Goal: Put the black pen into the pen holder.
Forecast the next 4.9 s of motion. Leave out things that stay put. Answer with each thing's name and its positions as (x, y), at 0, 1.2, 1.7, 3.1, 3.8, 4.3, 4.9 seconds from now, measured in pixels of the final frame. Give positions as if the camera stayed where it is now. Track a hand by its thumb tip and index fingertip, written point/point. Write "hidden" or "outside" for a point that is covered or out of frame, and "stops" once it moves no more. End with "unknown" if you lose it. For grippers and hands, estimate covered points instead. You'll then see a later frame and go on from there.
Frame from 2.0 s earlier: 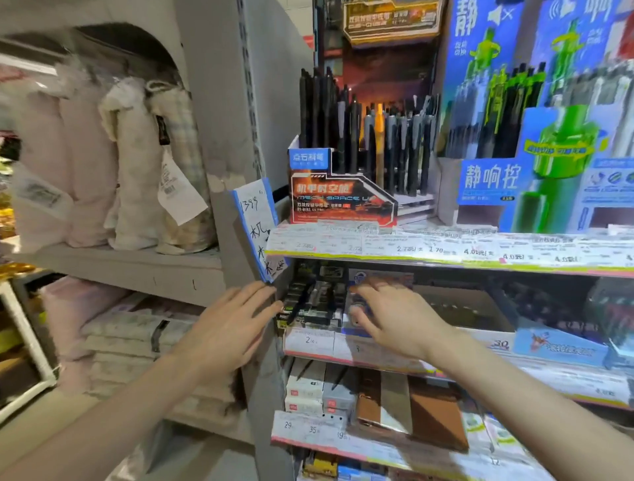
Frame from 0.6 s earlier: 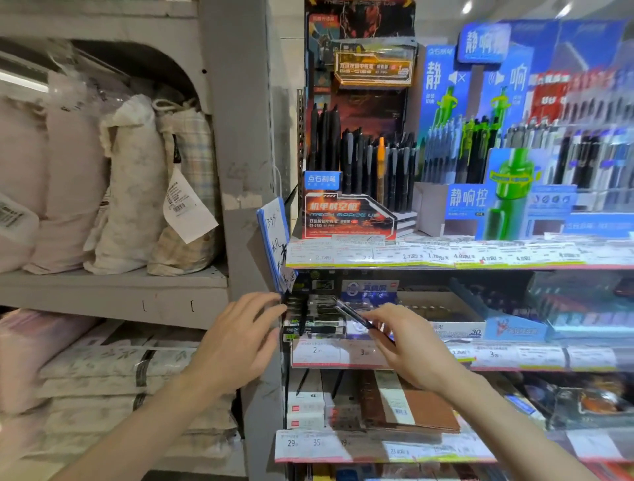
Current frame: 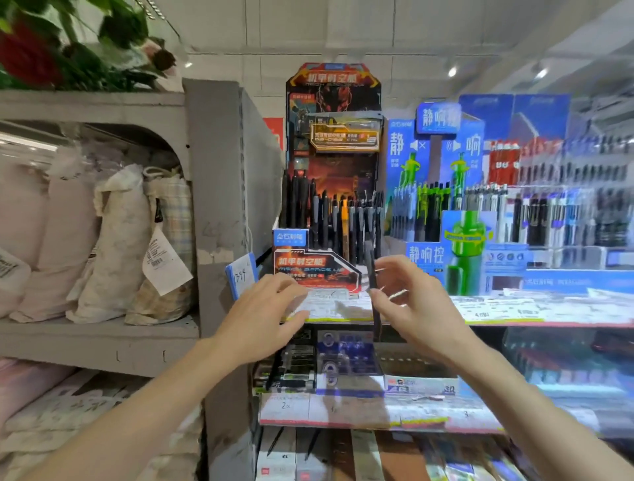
black pen: (373, 293) (370, 224) (368, 227) (377, 235) stops
black pen: (274, 369) (274, 369) (274, 369) (274, 369) (274, 369) (274, 369) (277, 355)
left hand: (307, 309)/(309, 291) (316, 307)/(317, 290) (316, 306)/(317, 290) (295, 369)/(290, 330) (241, 401)/(234, 366) (236, 391)/(239, 347) (235, 390)/(238, 347)
right hand: (371, 291)/(371, 269) (366, 230)/(369, 214) (358, 240)/(359, 232) (366, 381)/(381, 336) (339, 397)/(357, 372) (272, 359)/(284, 359) (280, 367)/(282, 356)

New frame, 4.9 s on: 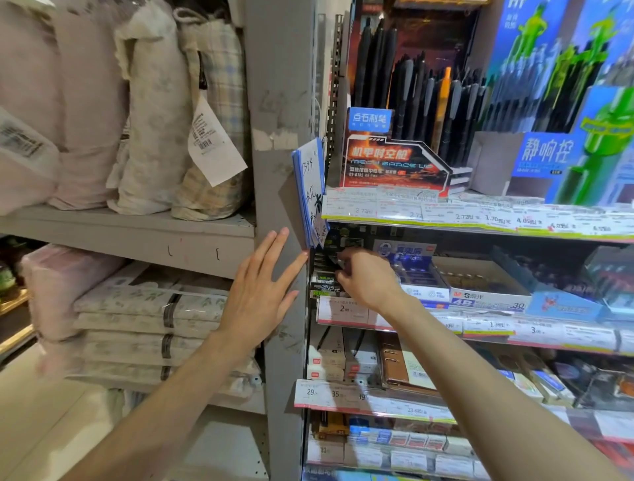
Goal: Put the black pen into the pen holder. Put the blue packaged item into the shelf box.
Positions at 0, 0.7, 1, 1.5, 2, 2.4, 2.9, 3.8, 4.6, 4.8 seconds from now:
black pen: (337, 261) (417, 271) (497, 219) (514, 135) (487, 112) (475, 112) (469, 114) (470, 126) stops
left hand: (294, 291)/(297, 249) (320, 279)/(313, 250) (397, 223)/(395, 199) (434, 210)/(428, 192) (435, 212)/(428, 193) (433, 213)/(427, 193) (433, 212)/(427, 192) (422, 216)/(417, 195) (396, 425)/(379, 379) (399, 454)/(386, 408)
right hand: (339, 272)/(339, 262) (413, 285)/(410, 274) (489, 228)/(495, 214) (521, 126)/(528, 111) (489, 106)/(492, 91) (473, 119)/(473, 106) (467, 128)/(469, 121) (472, 166)/(489, 141) (468, 450)/(487, 415) outside/(503, 456)

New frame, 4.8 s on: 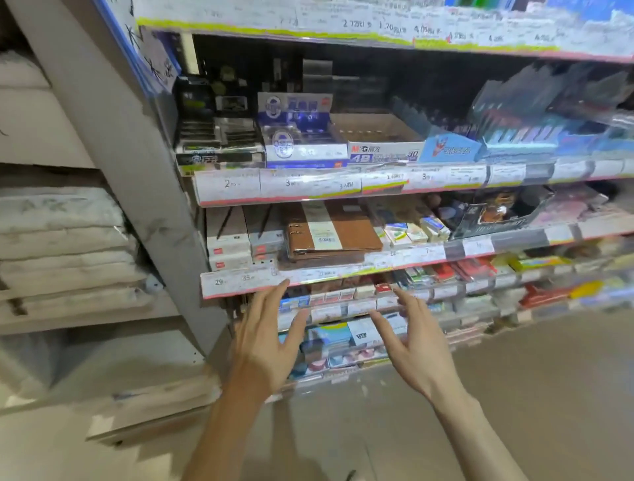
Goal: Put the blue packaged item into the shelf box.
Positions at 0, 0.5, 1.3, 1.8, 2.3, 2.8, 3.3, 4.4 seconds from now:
blue packaged eraser: (432, 224) (432, 224) (432, 221) (437, 223) (418, 178) (322, 123) (293, 129) hidden
left hand: (304, 311)/(290, 277) (377, 271)/(357, 243) (382, 233)/(368, 220) (379, 234)/(367, 219) (358, 187)/(348, 174) (272, 154)/(250, 148) (263, 156)/(252, 150) (262, 161)/(251, 138)
right hand: (376, 314)/(394, 288) (453, 266)/(457, 251) (441, 222)/(440, 217) (444, 227)/(441, 220) (433, 187)/(424, 177) (335, 123)/(326, 114) (291, 131)/(284, 132) (316, 140)/(318, 120)

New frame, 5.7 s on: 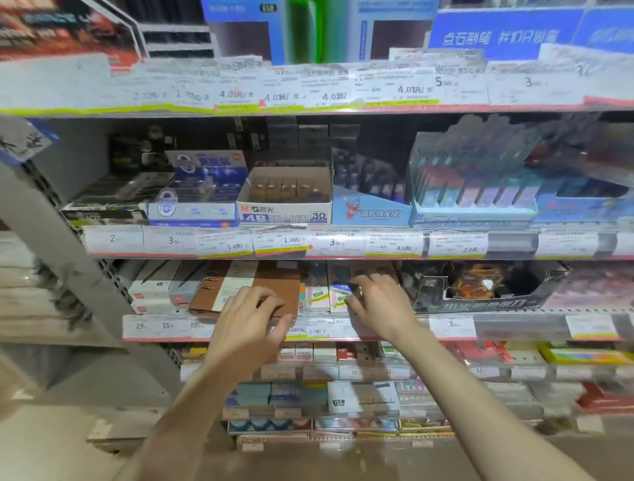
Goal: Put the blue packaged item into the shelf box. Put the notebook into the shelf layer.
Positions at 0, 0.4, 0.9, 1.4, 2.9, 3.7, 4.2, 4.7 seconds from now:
blue packaged eraser: (344, 290) (343, 290) (350, 296) (265, 211) (208, 193) (203, 190) hidden hidden
left hand: (287, 316)/(280, 303) (288, 315)/(280, 305) (281, 309)/(280, 300) (165, 229)/(163, 210) (139, 219)/(152, 197) (141, 213)/(152, 193) (123, 227)/(123, 198) (168, 324)/(167, 303)
right hand: (352, 295)/(355, 281) (349, 295)/(348, 286) (360, 310)/(358, 299) (276, 225)/(275, 215) (199, 193)/(198, 195) (191, 190)/(187, 194) (215, 219)/(242, 198) (292, 336)/(327, 311)

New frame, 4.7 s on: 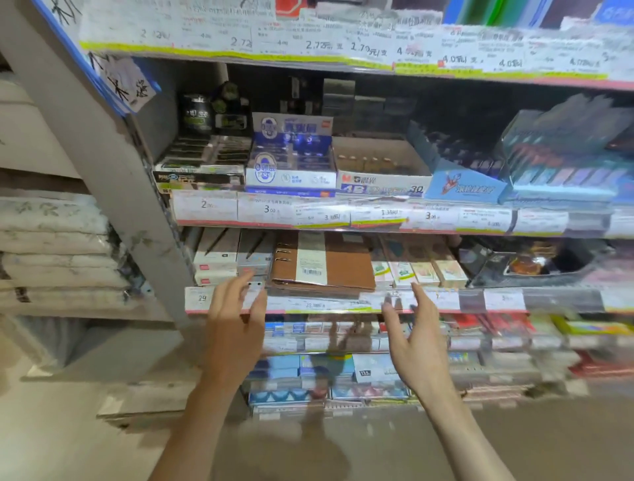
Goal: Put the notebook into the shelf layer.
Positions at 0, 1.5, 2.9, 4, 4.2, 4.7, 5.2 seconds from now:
brown notebook in plastic wrap: (322, 262) (331, 291) (580, 405) outside outside outside outside
left hand: (259, 294)/(255, 274) (297, 290)/(283, 264) (558, 410)/(527, 354) outside outside outside outside
right hand: (386, 306)/(412, 284) (374, 312)/(384, 281) (623, 430)/(617, 399) outside outside outside outside

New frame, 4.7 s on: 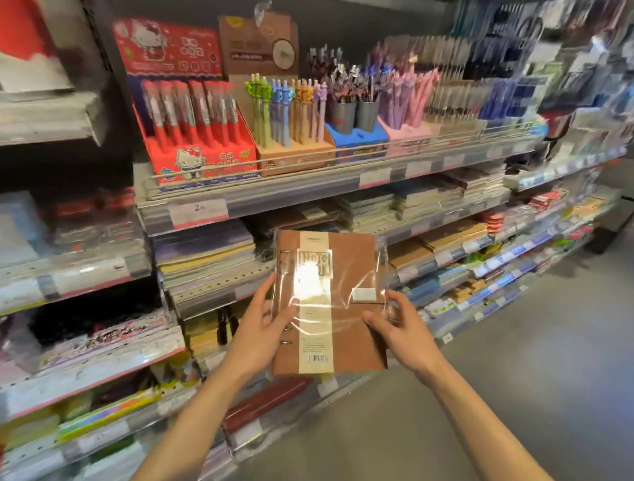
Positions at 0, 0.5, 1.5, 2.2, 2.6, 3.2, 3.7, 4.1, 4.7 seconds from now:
brown notebook in plastic wrap: (329, 301) (335, 266) (326, 234) (326, 224) (320, 218) (312, 216) (308, 214) stops
left hand: (296, 306)/(276, 270) (311, 270)/(291, 244) (336, 258)/(305, 230) (331, 248)/(297, 228) (315, 235)/(285, 219) (298, 228)/(278, 218) (293, 229)/(277, 220) (291, 226)/(272, 217) (320, 287)/(296, 275)
right hand: (364, 313)/(379, 291) (367, 267)/(373, 251) (347, 224)/(348, 217) (363, 219)/(356, 205) (355, 223)/(348, 201) (339, 216)/(335, 201) (338, 215)/(334, 204) (337, 213)/(336, 203) (373, 271)/(372, 252)

